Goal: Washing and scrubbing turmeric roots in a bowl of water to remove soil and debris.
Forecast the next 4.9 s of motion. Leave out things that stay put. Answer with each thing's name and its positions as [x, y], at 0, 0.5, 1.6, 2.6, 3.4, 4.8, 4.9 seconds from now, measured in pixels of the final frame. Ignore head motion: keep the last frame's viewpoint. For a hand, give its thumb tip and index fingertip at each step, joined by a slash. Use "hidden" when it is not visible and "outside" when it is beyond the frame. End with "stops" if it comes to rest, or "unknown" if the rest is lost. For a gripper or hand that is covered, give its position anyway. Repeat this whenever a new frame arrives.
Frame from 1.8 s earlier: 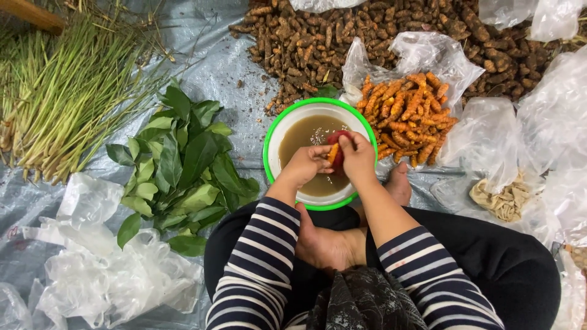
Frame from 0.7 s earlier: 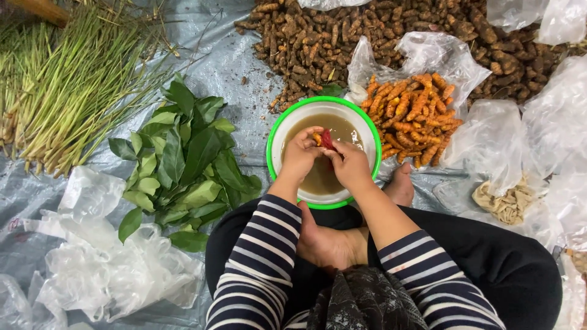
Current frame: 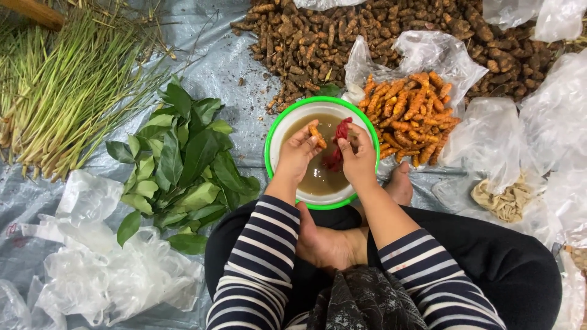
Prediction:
orange turmeric root: [317, 137] [326, 147] [321, 140] [309, 142] [305, 129] hidden hidden
red scrubbing cloth: [339, 139] [328, 134] [332, 152] [315, 142] [324, 137] [347, 150] [352, 154]
left hand: [316, 138]/[315, 123] [330, 155]/[327, 143] [309, 130]/[307, 144] [305, 136]/[305, 147] [299, 126]/[296, 133] [307, 159]/[310, 146] [313, 172]/[309, 145]
right hand: [338, 139]/[344, 124] [327, 145]/[326, 137] [343, 142]/[335, 140] [317, 149]/[318, 146] [330, 145]/[332, 139] [358, 149]/[352, 132] [361, 153]/[356, 135]

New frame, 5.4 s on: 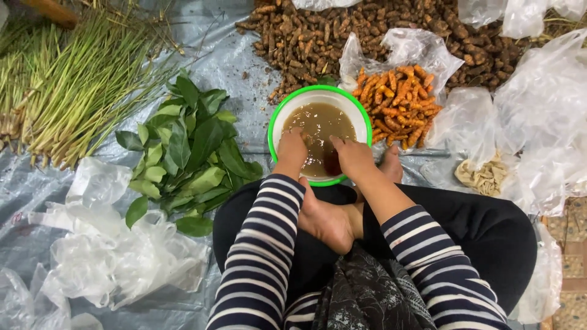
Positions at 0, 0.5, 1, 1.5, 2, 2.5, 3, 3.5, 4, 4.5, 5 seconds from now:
orange turmeric root: hidden [308, 130] [309, 129] [303, 139] [311, 130] [309, 122] [306, 122] [322, 129] [316, 126] [311, 122] [309, 122]
red scrubbing cloth: [332, 162] [325, 127] [329, 129] [322, 127] [315, 125] [320, 122] [324, 121] [323, 124] [322, 126] [321, 128] [315, 125]
left hand: [300, 141]/[300, 131] [313, 137]/[306, 128] [308, 133]/[308, 121] [304, 139]/[305, 137] [310, 128]/[309, 120] [311, 126]/[309, 116] [305, 123]/[305, 110] [323, 135]/[324, 126] [314, 132]/[317, 124] [305, 123]/[306, 116] [307, 124]/[305, 118]
right hand: [342, 152]/[333, 139] [333, 133]/[330, 117] [332, 117]/[328, 109] [330, 156]/[326, 143] [320, 126]/[318, 123] [317, 126]/[319, 118] [323, 122]/[326, 120] [329, 127]/[326, 124] [323, 126]/[323, 124] [324, 129]/[325, 127] [317, 125]/[319, 125]

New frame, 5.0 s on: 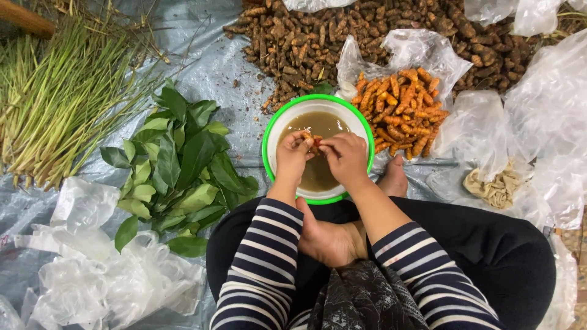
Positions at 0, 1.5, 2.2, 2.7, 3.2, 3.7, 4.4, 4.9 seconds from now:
orange turmeric root: [311, 139] [313, 142] [315, 136] [310, 138] [310, 136] [324, 149] [325, 155] [308, 142]
red scrubbing cloth: [317, 144] [325, 141] [320, 147] [327, 148] [326, 151] [331, 146] [330, 150] hidden
left hand: [309, 140]/[307, 133] [308, 140]/[308, 132] [315, 140]/[313, 131] [306, 138]/[306, 129] [304, 134]/[305, 124] [318, 147]/[321, 136] [317, 148]/[322, 137] [297, 132]/[300, 122]
right hand: [320, 144]/[322, 144] [327, 140]/[328, 136] [320, 143]/[321, 143] [329, 146]/[331, 143] [335, 138]/[331, 138] [331, 139]/[328, 139] [336, 138]/[331, 139] [325, 164]/[325, 161]

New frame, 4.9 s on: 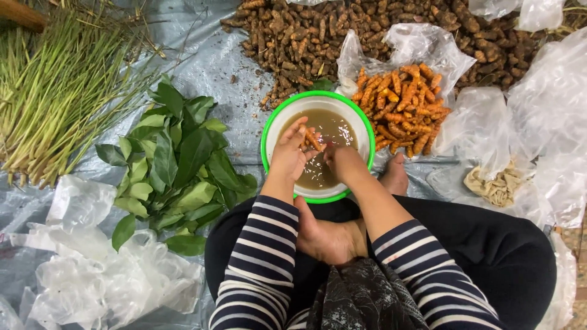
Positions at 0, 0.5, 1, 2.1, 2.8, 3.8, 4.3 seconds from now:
orange turmeric root: [312, 139] [320, 133] [323, 132] [317, 129] [325, 141] [327, 151] [328, 145]
left hand: [300, 129]/[304, 118] [315, 133]/[309, 131] [316, 134]/[309, 133] [316, 139]/[311, 129] [317, 145]/[319, 135] [320, 147]/[326, 140] [318, 147]/[324, 139]
right hand: [328, 161]/[328, 159] [325, 141]/[320, 140] [328, 142]/[323, 141] [339, 133]/[334, 133] [341, 136]/[333, 140] [338, 133]/[334, 134] [345, 134]/[340, 135]

